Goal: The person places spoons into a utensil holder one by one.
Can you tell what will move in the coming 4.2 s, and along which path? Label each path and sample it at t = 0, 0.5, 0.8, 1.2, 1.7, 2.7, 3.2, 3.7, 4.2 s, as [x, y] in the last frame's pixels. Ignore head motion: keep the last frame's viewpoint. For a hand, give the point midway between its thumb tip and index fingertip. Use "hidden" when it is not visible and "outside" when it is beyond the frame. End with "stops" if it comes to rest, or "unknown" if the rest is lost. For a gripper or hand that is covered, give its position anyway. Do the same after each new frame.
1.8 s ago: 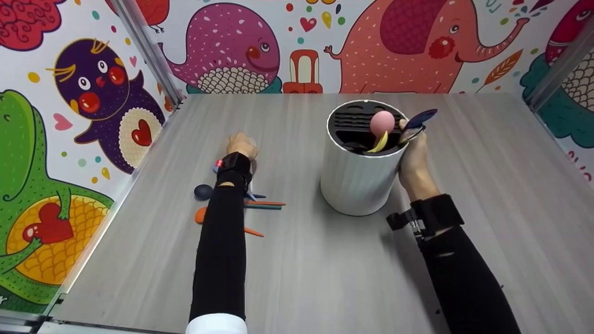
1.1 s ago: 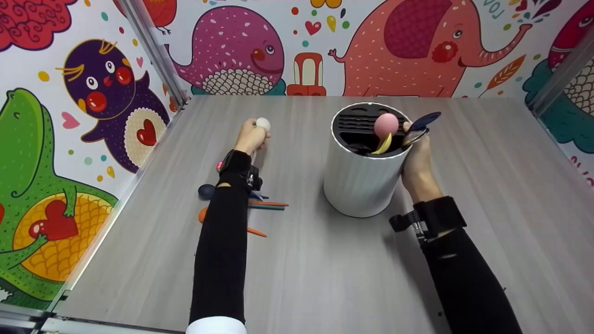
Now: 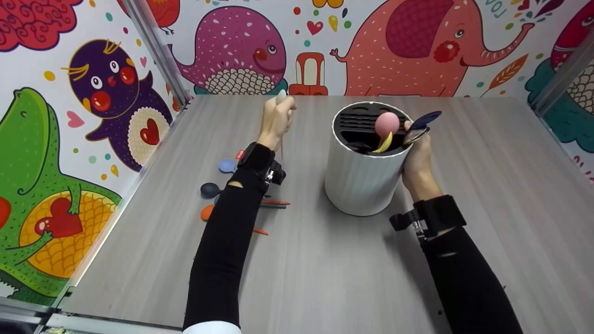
white spoon: [282, 125] [298, 118] [309, 114] [317, 104] [336, 102] [343, 99] hidden hidden hidden
left hand: [290, 113] [303, 89] [309, 85] [316, 69] [331, 61] [341, 101] [364, 111] [361, 119] [348, 113]

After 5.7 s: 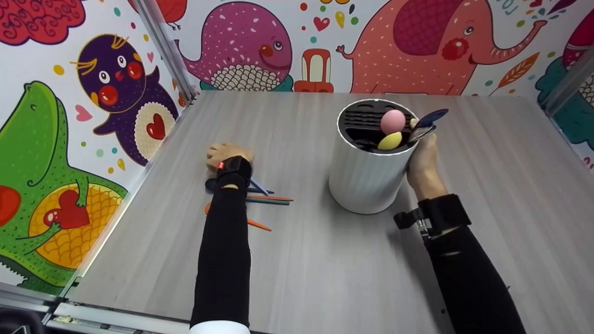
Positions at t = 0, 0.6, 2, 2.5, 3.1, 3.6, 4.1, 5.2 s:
light blue spoon: [254, 183] [255, 185] [266, 104] [282, 100] [308, 108] [320, 99] [335, 94] [359, 114]
left hand: [237, 155] [240, 156] [277, 101] [292, 105] [321, 98] [331, 73] [336, 56] [362, 104]

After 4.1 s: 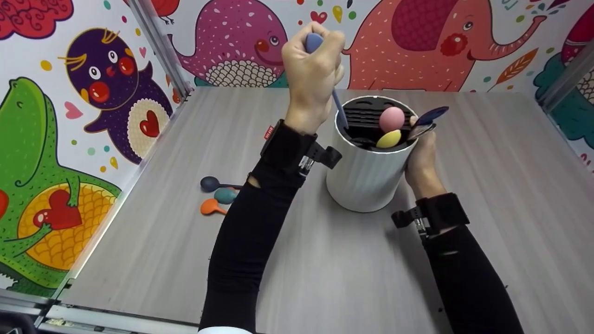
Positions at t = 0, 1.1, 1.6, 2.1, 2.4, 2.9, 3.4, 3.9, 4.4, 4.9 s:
light blue spoon: [333, 91] [358, 111] [357, 120] [350, 117] stops
dark navy spoon: [230, 186] [230, 186] [230, 186] [230, 186] [230, 186] [230, 186] [230, 186] [237, 188] [234, 182] [247, 165]
left hand: [335, 52] [361, 101] [358, 111] [336, 110] [307, 121] [261, 140] [215, 170] [210, 182] [214, 176] [232, 148]

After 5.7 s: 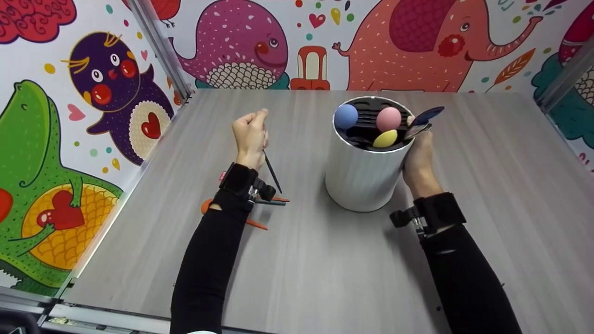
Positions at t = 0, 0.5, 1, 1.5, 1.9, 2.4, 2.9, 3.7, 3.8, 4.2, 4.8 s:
dark navy spoon: [265, 157] [290, 141] [303, 107] [313, 83] [322, 88] [333, 95] [343, 132] [355, 136] [354, 133] [352, 120] [345, 124]
left hand: [261, 125] [289, 109] [299, 67] [307, 34] [317, 43] [334, 49] [351, 92] [365, 118] [365, 119] [361, 122] [338, 119]

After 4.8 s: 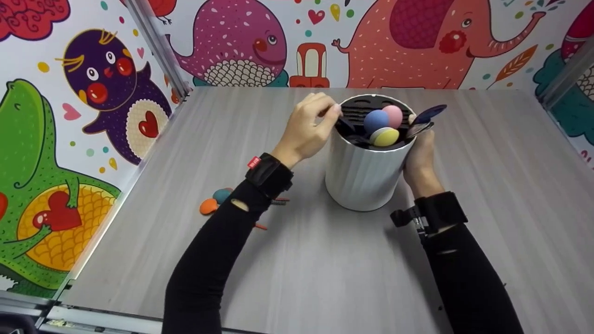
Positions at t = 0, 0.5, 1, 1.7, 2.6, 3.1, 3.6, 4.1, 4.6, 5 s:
teal spoon: [224, 196] [224, 196] [224, 196] [252, 199] [270, 167] [278, 152] [276, 146] [280, 134] [298, 136] [298, 141]
dark orange spoon: [282, 199] [282, 199] [282, 199] [261, 194] [276, 161] [281, 149] [275, 150] stops
bright orange spoon: [210, 207] [210, 207] [210, 207] [259, 217] [272, 184] [279, 167] [259, 170] stops
left hand: [338, 118] [287, 132] [241, 181] [253, 199] unknown

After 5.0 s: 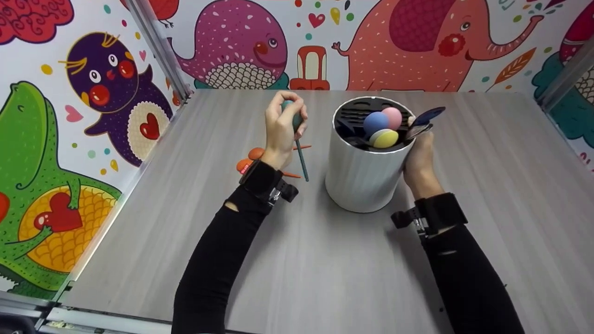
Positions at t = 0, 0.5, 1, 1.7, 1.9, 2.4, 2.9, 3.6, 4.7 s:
teal spoon: [298, 142] [308, 117] [327, 98] [343, 112] [344, 107] [346, 107] [355, 121] [356, 124] [374, 129]
left hand: [299, 105] [300, 72] [319, 53] [348, 78] [349, 88] [358, 99] [364, 114] [368, 122] [265, 126]

